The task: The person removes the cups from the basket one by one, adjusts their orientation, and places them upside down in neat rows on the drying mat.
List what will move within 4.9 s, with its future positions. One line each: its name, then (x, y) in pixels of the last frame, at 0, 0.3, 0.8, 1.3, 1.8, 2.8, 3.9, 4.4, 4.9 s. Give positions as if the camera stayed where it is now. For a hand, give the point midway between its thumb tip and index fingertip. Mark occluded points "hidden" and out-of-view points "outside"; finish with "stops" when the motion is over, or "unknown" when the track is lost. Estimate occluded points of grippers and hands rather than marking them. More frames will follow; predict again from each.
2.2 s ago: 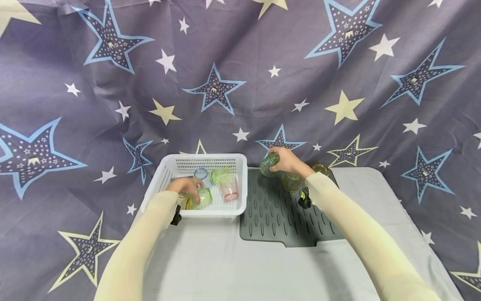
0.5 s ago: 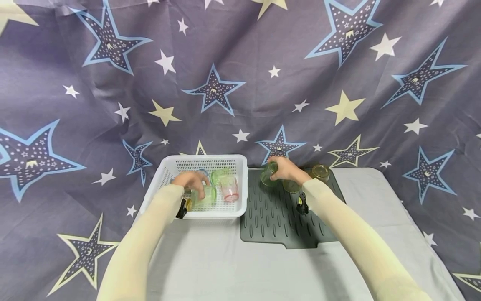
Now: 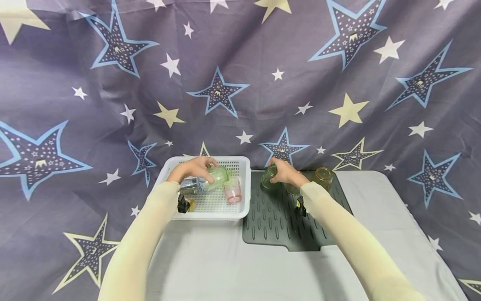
green glass cup: (216, 177) (221, 165) (234, 154) (242, 153) (246, 153) (258, 150) (267, 151) (270, 154) (278, 152)
left hand: (210, 174) (214, 163) (224, 152) (231, 151) (235, 150) (247, 147) (257, 151) (252, 145) (238, 144)
right hand: (263, 173) (263, 174) (262, 176) (262, 178) (261, 178) (266, 131) (264, 145) (265, 147) (275, 146)

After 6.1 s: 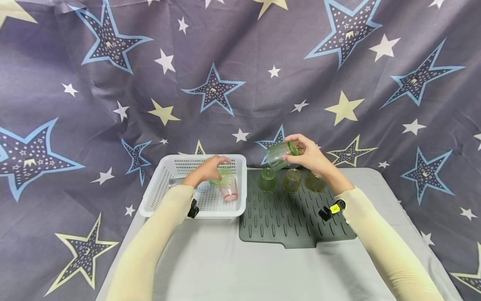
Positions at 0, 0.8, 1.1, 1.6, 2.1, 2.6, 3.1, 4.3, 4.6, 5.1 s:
green glass cup: (281, 156) (278, 161) (280, 162) (277, 166) (275, 173) (274, 179) (270, 189) (267, 198) stops
right hand: (277, 149) (274, 155) (276, 155) (271, 160) (269, 168) (266, 175) (262, 184) (257, 194) stops

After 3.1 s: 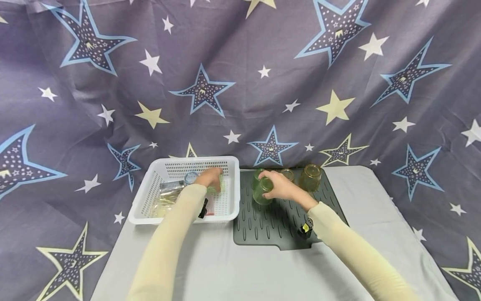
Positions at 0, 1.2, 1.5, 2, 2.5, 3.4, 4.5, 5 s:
green glass cup: (263, 191) (260, 200) stops
green glass cup: (213, 185) (214, 186) (214, 185) (213, 186) (212, 183) (223, 165) (236, 157) (241, 161)
left hand: (215, 181) (214, 181) (215, 181) (213, 181) (210, 181) (215, 164) (222, 154) (227, 159)
right hand: (255, 186) (250, 196) stops

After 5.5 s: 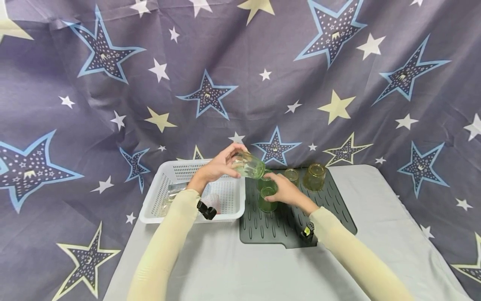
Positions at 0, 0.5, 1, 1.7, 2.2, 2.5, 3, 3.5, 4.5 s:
green glass cup: (250, 166) (258, 165) (258, 165) (259, 161) (271, 162) (279, 165) (290, 172) (291, 179) (292, 187)
blue glass cup: (196, 183) (196, 183) (196, 183) (196, 183) (196, 183) (196, 183) (196, 183) (196, 183) (205, 179)
left hand: (237, 163) (244, 161) (245, 161) (237, 153) (225, 163) (215, 163) (205, 171) (203, 177) (203, 180)
right hand: (257, 186) (255, 163) (247, 169) (251, 165) (263, 163) (270, 166) (281, 174) (283, 178) (285, 189)

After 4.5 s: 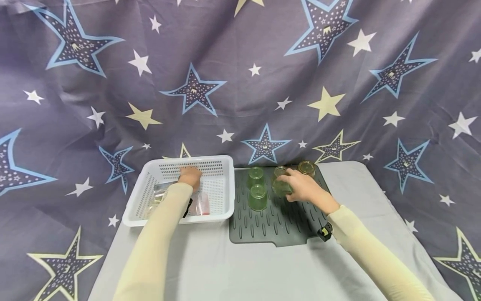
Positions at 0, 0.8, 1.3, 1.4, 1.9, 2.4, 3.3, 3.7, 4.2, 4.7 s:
green glass cup: (283, 186) (279, 193) stops
blue glass cup: (190, 182) (192, 179) (191, 173) (192, 172) (197, 169) (204, 164) (210, 158) (215, 157) (220, 148) (233, 147)
left hand: (191, 180) (190, 180) (193, 172) (194, 171) (195, 165) (199, 158) (203, 154) (207, 152) (211, 144) (225, 143)
right hand: (275, 187) (272, 195) (271, 194) (271, 194) (271, 195) (270, 195) (267, 194) (267, 193) (256, 167) (240, 150)

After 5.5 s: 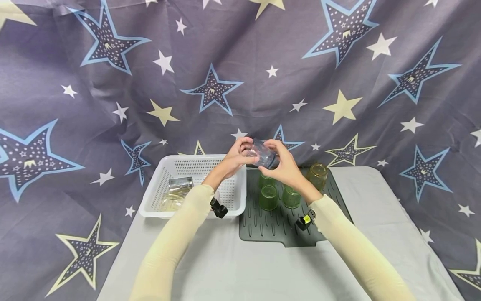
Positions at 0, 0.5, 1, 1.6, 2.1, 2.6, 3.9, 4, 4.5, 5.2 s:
blue glass cup: (263, 154) (263, 157) (273, 156) (293, 153) (300, 152) (305, 157) (313, 166) (313, 166) (316, 170) (319, 174)
left hand: (249, 150) (244, 149) (234, 154) (226, 161) (217, 165) (207, 184) (208, 198) (209, 198) (211, 195) (212, 192)
right hand: (256, 156) (256, 158) (266, 157) (286, 152) (295, 152) (299, 157) (307, 165) (307, 165) (310, 167) (313, 173)

